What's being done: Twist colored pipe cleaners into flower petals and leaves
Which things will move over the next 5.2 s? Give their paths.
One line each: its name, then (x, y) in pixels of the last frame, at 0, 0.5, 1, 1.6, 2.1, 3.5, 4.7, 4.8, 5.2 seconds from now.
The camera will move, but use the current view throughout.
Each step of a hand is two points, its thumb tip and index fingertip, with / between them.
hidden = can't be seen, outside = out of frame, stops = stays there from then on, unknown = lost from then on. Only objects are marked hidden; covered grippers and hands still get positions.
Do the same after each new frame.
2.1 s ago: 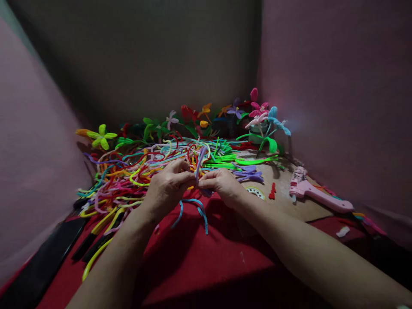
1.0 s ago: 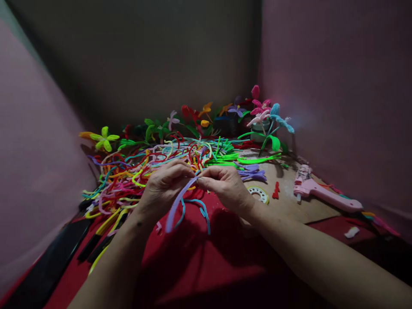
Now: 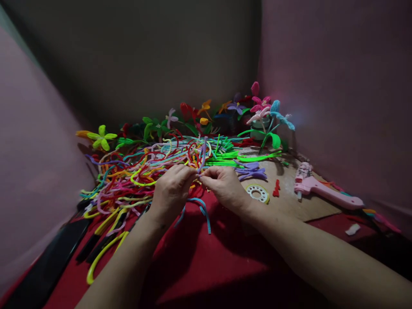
purple pipe cleaner: (201, 167) (202, 170) (196, 180) (195, 184) (196, 184) (200, 190) (201, 185) (204, 182) (207, 182)
left hand: (197, 176)/(198, 178) (192, 177)/(193, 184) (191, 176)/(190, 184) (192, 178)/(192, 185) (193, 174)/(193, 180) (202, 175)/(195, 187) (202, 174)/(201, 176) (203, 175)/(202, 178) (209, 182)/(209, 189)
right hand: (202, 178)/(203, 186) (205, 173)/(202, 179) (203, 178)/(201, 184) (196, 188)/(197, 198) (194, 185)/(193, 194) (192, 186)/(195, 196) (199, 184)/(205, 189) (203, 179)/(209, 183) (203, 175)/(208, 178)

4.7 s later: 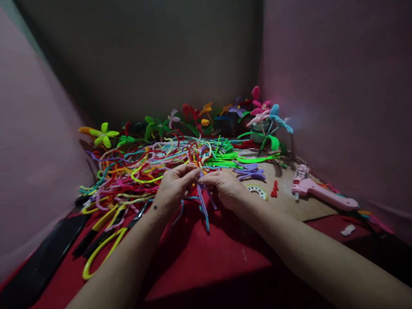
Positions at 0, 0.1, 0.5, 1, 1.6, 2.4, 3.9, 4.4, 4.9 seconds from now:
purple pipe cleaner: (201, 183) (204, 180) (207, 180) (205, 178) (206, 178) (211, 177) (212, 180) (211, 178) (211, 182)
left hand: (202, 171)/(201, 174) (204, 173)/(202, 176) (209, 180)/(209, 187) (210, 182)/(204, 193) (211, 189)/(205, 195) (207, 183)/(211, 183) (203, 191)/(210, 189) (205, 181)/(206, 177) (203, 184)/(207, 186)
right hand: (199, 181)/(205, 186) (203, 177)/(208, 181) (204, 173)/(208, 176) (205, 170)/(210, 177) (204, 170)/(206, 173) (210, 167)/(211, 166) (206, 180)/(209, 185) (205, 175)/(207, 174) (201, 176)/(206, 176)

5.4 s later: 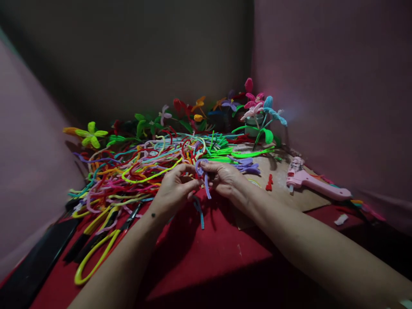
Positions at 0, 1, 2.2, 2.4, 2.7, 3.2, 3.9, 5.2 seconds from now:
purple pipe cleaner: (202, 172) (202, 176) (201, 174) (201, 174) (200, 175) (198, 173) (187, 160) (191, 167)
left hand: (204, 180)/(198, 173) (205, 185)/(199, 189) (201, 175)/(197, 184) (198, 179)/(197, 187) (199, 176)/(197, 184) (196, 175)/(196, 182) (187, 168)/(187, 174) (193, 173)/(194, 181)

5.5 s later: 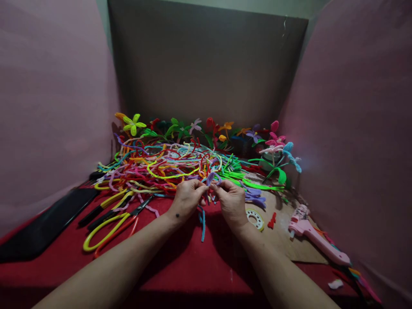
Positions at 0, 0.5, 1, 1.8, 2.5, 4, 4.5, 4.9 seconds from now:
purple pipe cleaner: (210, 180) (210, 178) (210, 180) (210, 179) (214, 188) (217, 189) (216, 189) (214, 181)
left hand: (209, 186)/(208, 192) (210, 184)/(208, 190) (209, 187)/(207, 194) (210, 187)/(211, 193) (212, 184)/(207, 192) (219, 193)/(213, 198) (218, 192)/(212, 198) (215, 187)/(209, 191)
right hand: (212, 185)/(212, 187) (212, 185)/(211, 188) (212, 184)/(212, 186) (212, 183)/(212, 187) (217, 180)/(217, 182) (220, 179)/(224, 186) (218, 181)/(220, 186) (214, 184)/(213, 186)

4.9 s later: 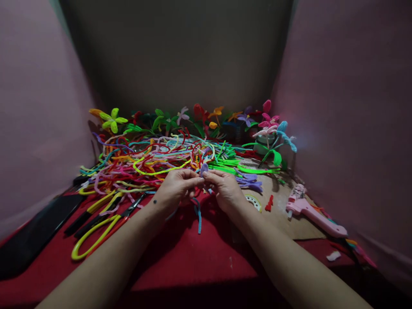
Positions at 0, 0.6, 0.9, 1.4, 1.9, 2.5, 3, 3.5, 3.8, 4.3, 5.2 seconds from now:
purple pipe cleaner: (204, 172) (198, 182) (198, 181) (195, 182) (198, 184) (199, 185) (197, 183) (200, 178) (199, 176) (202, 172) (199, 177)
right hand: (204, 174)/(204, 176) (197, 180)/(196, 188) (195, 183)/(194, 190) (194, 187)/(194, 192) (196, 188)/(196, 190) (199, 182)/(198, 185) (197, 185)/(196, 185) (198, 184)/(195, 186) (197, 182)/(199, 188) (198, 181)/(204, 187) (198, 187)/(200, 189)

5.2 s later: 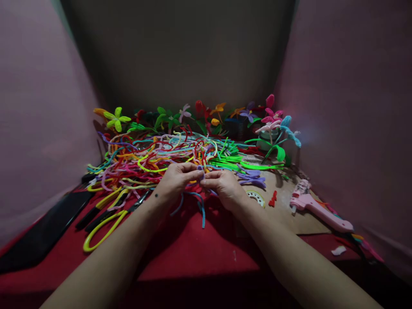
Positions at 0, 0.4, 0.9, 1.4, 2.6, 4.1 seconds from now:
purple pipe cleaner: (201, 173) (201, 174) (199, 172) (203, 172) (201, 171) (213, 169)
right hand: (200, 182)/(202, 185) (201, 181)/(201, 186) (201, 179)/(202, 184) (205, 176)/(203, 180) (202, 178)/(205, 183) (210, 168)/(212, 172)

